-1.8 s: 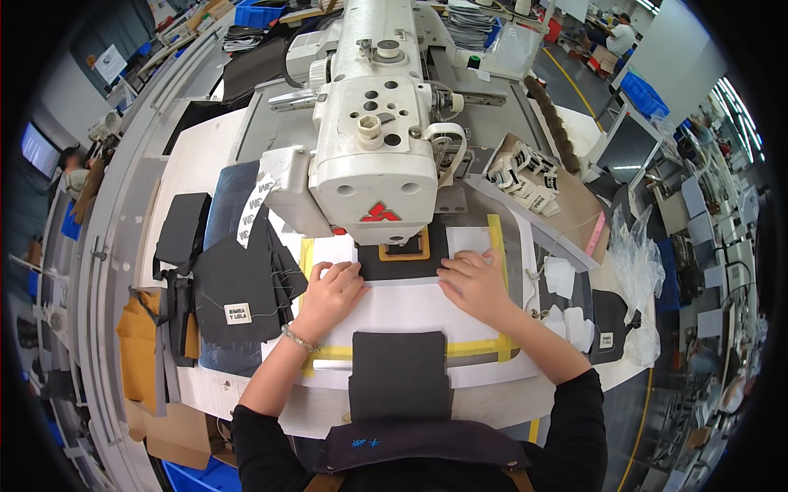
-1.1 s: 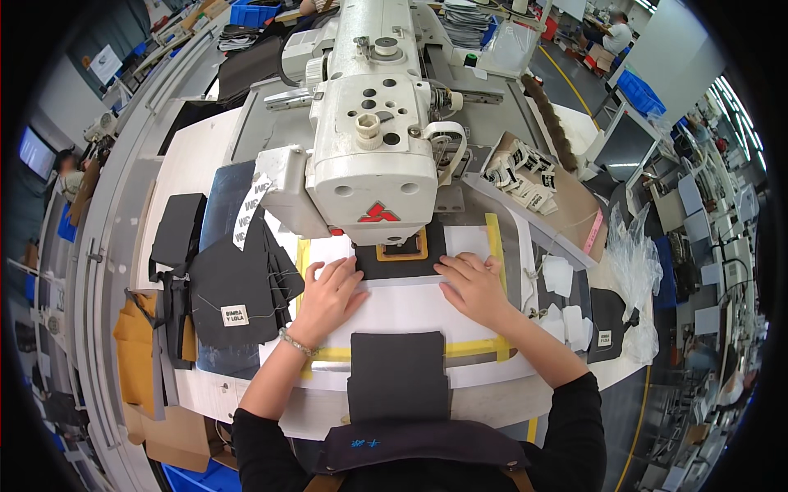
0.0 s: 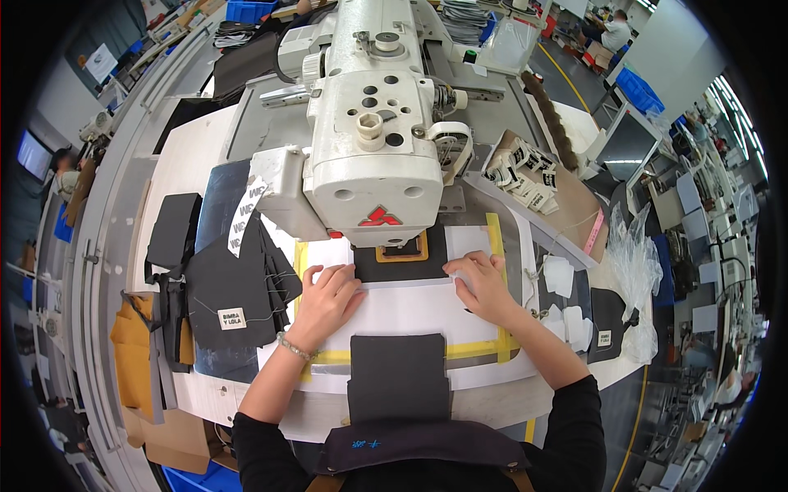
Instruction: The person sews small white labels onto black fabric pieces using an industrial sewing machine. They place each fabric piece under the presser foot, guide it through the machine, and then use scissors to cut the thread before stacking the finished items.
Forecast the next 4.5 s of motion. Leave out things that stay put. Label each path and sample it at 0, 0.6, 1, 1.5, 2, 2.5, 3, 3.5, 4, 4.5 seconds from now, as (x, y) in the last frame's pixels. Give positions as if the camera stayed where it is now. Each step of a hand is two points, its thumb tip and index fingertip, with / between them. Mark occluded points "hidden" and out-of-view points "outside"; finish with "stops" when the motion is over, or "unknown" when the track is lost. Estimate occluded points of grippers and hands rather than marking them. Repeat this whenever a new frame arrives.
small white printed label: hidden hidden hidden hidden hidden hidden hidden hidden (508, 224) (405, 310)
left hand: (360, 295)/(356, 286) (360, 294)/(355, 290) (359, 293)/(356, 287) (361, 293)/(370, 271) (361, 293)/(368, 273) (357, 296)/(365, 279) (353, 299)/(362, 279) (353, 299)/(361, 278) (371, 312)/(389, 299) (394, 323)/(397, 314)
right hand: (458, 283)/(450, 273) (446, 274)/(441, 254) (448, 275)/(443, 254) (450, 271)/(443, 252) (448, 270)/(443, 250) (446, 301)/(440, 276) (451, 289)/(448, 265) (513, 190)/(522, 180) (508, 216)/(505, 215) (420, 320)/(412, 299)

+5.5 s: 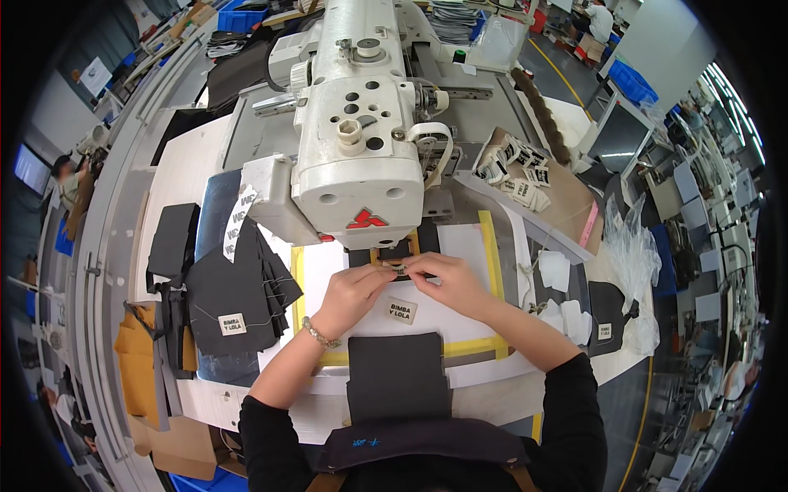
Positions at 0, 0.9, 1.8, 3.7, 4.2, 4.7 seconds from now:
small white printed label: (398, 269) (391, 252) (393, 253) (380, 250) stops
left hand: (383, 284)/(391, 276) (382, 281)/(391, 263) (382, 282)/(364, 247) (364, 261)/(359, 240) (343, 269)/(341, 250) (357, 275)/(370, 259)
right hand: (414, 280)/(410, 274) (411, 263)/(409, 256) (411, 279)/(396, 254) (415, 262)/(402, 246) (413, 278)/(400, 267) (410, 282)/(400, 271)

